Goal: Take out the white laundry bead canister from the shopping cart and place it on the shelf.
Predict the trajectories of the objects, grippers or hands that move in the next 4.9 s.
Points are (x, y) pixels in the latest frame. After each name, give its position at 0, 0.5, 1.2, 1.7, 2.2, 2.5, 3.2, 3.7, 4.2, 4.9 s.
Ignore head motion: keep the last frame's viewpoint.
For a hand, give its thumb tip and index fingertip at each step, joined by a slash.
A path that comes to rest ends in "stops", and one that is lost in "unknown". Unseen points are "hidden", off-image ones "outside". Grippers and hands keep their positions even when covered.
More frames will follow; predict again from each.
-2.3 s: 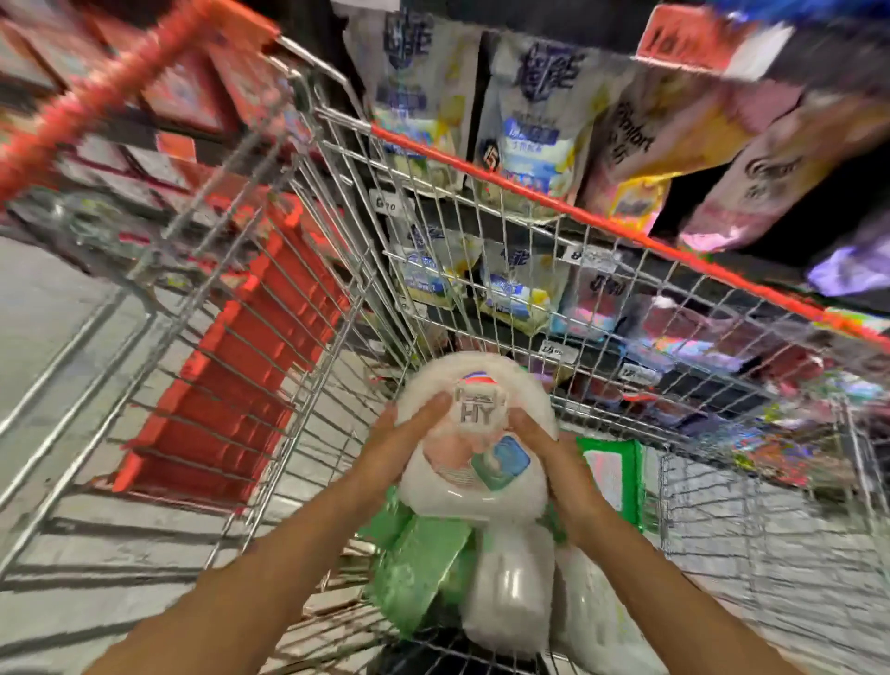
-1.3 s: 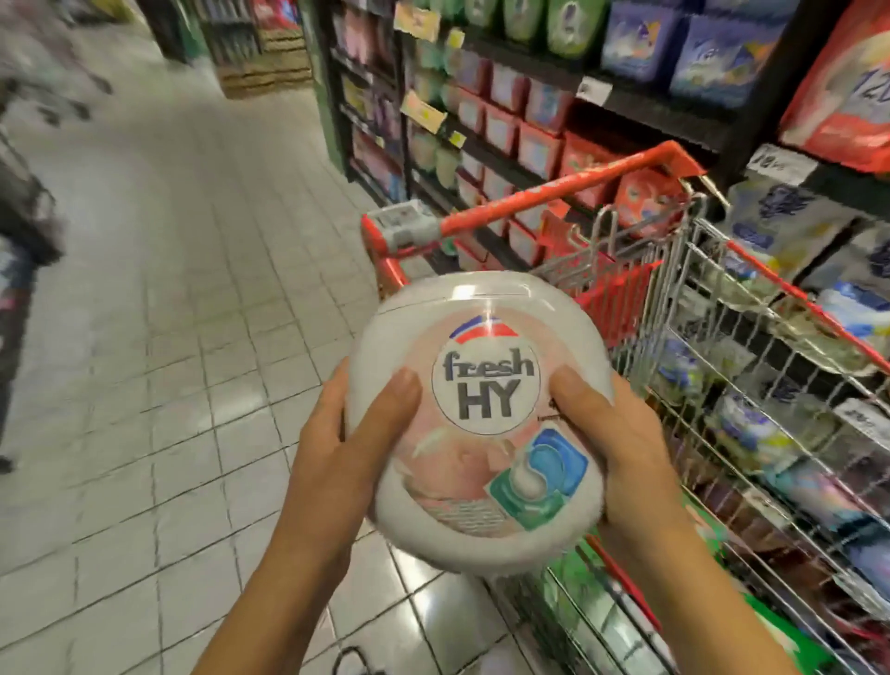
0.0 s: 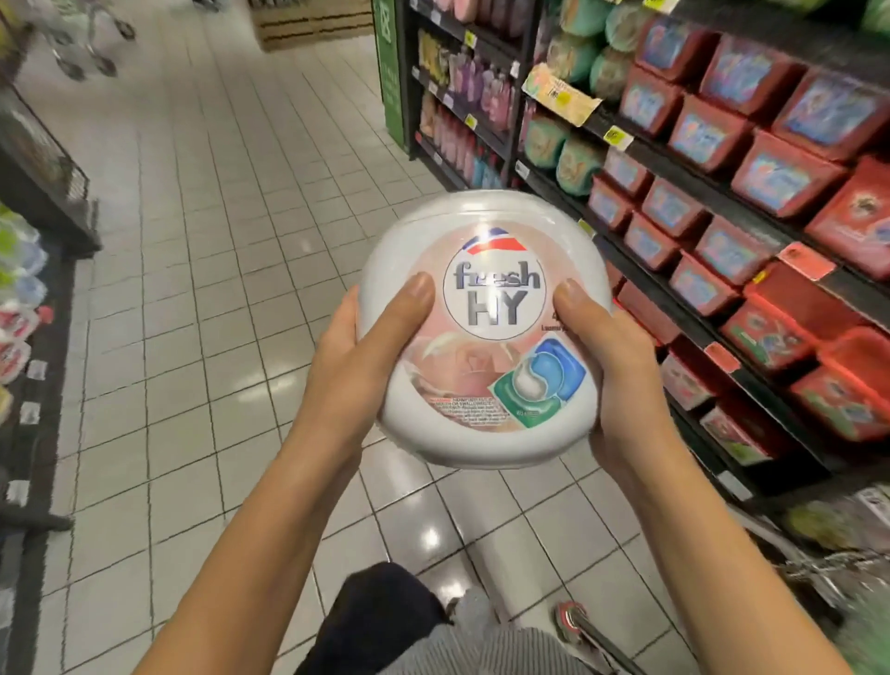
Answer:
white laundry bead canister: (484, 328) (671, 51) outside outside outside outside outside outside outside outside
left hand: (429, 275)/(426, 271) outside/(652, 7) outside outside outside outside outside outside outside outside
right hand: (560, 291)/(537, 293) (746, 12)/(732, 53) outside outside outside outside outside outside outside outside

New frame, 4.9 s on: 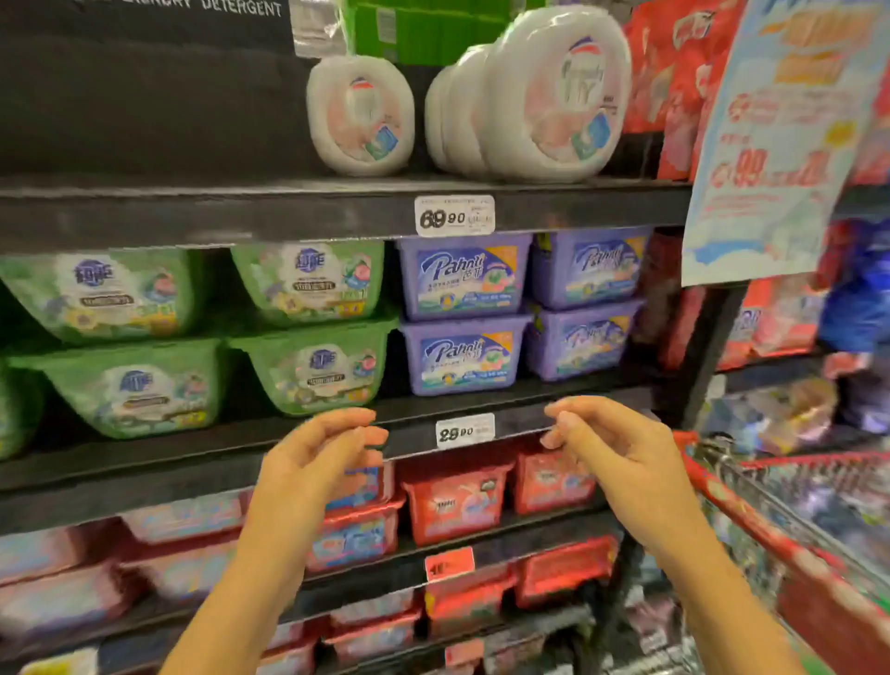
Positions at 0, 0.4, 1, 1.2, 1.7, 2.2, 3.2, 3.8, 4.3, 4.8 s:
left hand: (360, 434)/(374, 419) outside outside outside unknown
right hand: (560, 424)/(545, 423) outside unknown

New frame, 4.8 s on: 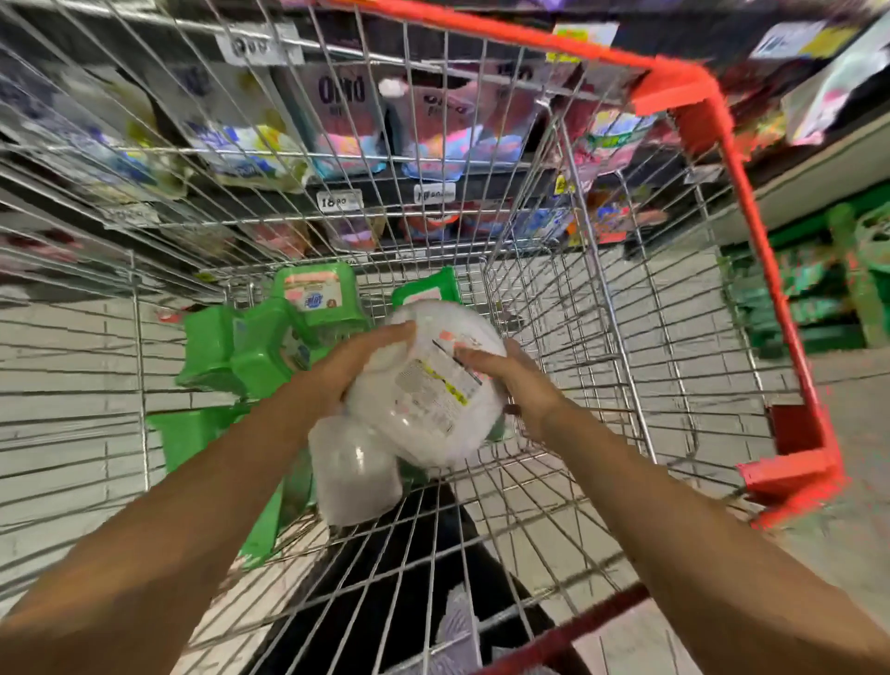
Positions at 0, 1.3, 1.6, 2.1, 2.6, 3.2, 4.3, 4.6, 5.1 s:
white laundry bead canister: (426, 383) hidden (168, 560) outside hidden hidden hidden hidden hidden
left hand: (418, 336)/(424, 352) (216, 536)/outside unknown
right hand: (460, 356)/(466, 350) (428, 261)/(413, 168) (402, 308)/(349, 245) (209, 399)/(303, 219) (34, 455)/(100, 238) unknown

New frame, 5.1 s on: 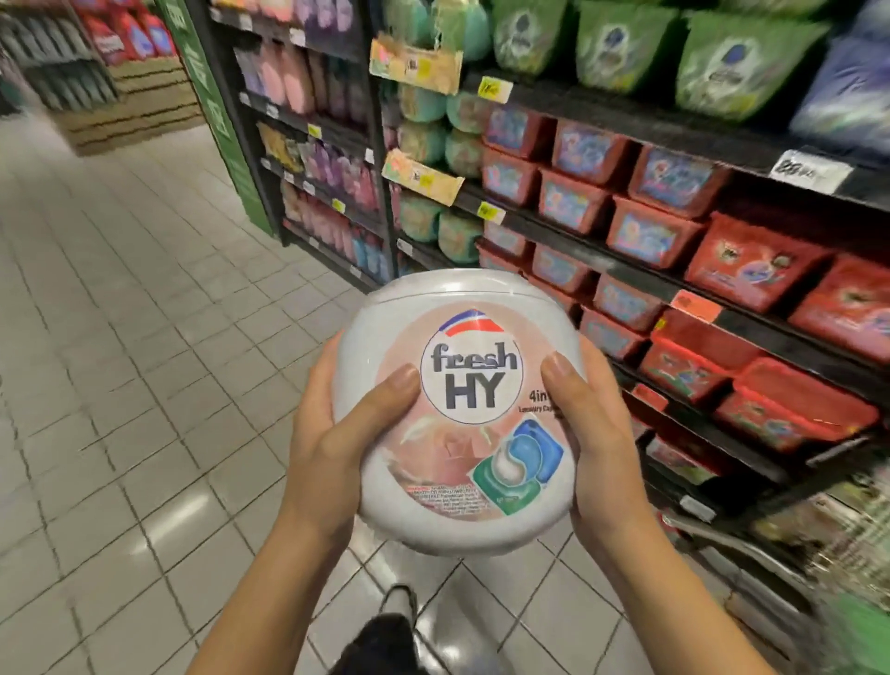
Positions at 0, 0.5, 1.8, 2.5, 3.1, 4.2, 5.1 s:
white laundry bead canister: (458, 412) (596, 94) outside outside outside hidden hidden
left hand: (413, 375)/(393, 328) (562, 45)/(572, 25) outside outside outside outside outside
right hand: (544, 362)/(532, 326) (693, 44)/(708, 40) outside outside outside outside unknown

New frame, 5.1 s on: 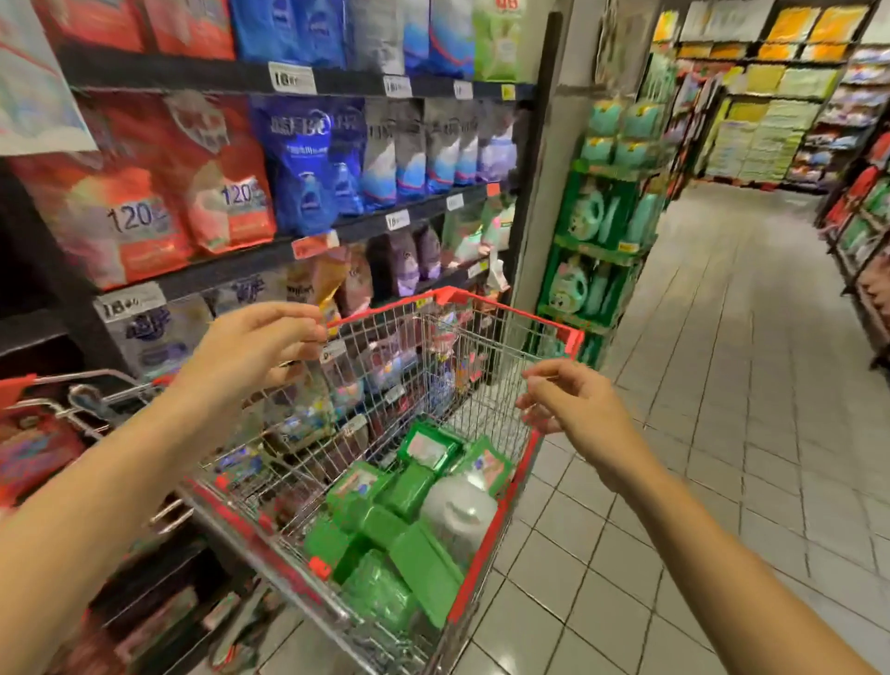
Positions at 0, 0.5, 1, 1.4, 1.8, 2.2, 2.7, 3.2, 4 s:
white laundry bead canister: (459, 516) (459, 516) (459, 516) (460, 510) (450, 493) (443, 403) (446, 380) (438, 398) (565, 493)
left hand: (317, 330)/(326, 321) (376, 365)/(381, 358) (439, 509)/(433, 503) (478, 487)/(427, 508) (457, 462)/(415, 490) (440, 384)/(423, 410) (428, 367)/(394, 383) (410, 388)/(380, 400) (633, 463)/(546, 565)
right hand: (529, 382)/(518, 381) (470, 364)/(469, 367) (457, 462)/(454, 466) (446, 468)/(461, 498) (450, 458)/(456, 473) (454, 374)/(447, 392) (457, 351)/(437, 367) (457, 357)/(431, 352) (549, 404)/(474, 434)

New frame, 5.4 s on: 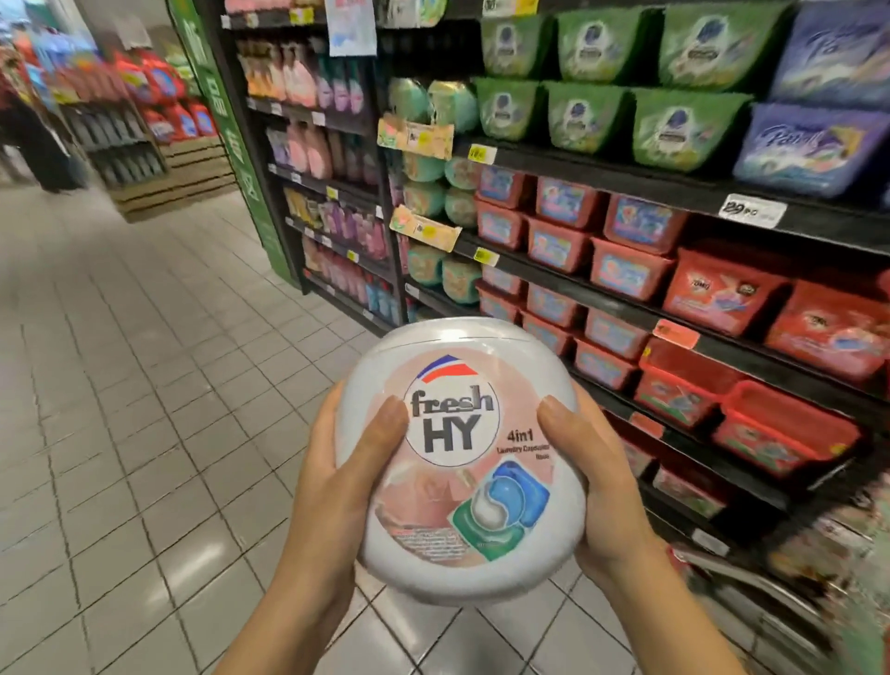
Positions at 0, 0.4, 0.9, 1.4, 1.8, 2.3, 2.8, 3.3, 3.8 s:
white laundry bead canister: (458, 458) (494, 301) (561, 121) outside outside outside outside outside outside
left hand: (401, 419)/(384, 375) (463, 262)/(469, 247) (543, 73)/(561, 64) outside outside outside outside outside outside
right hand: (529, 421)/(513, 374) (547, 289)/(558, 277) (624, 93)/(643, 88) outside outside outside outside outside outside

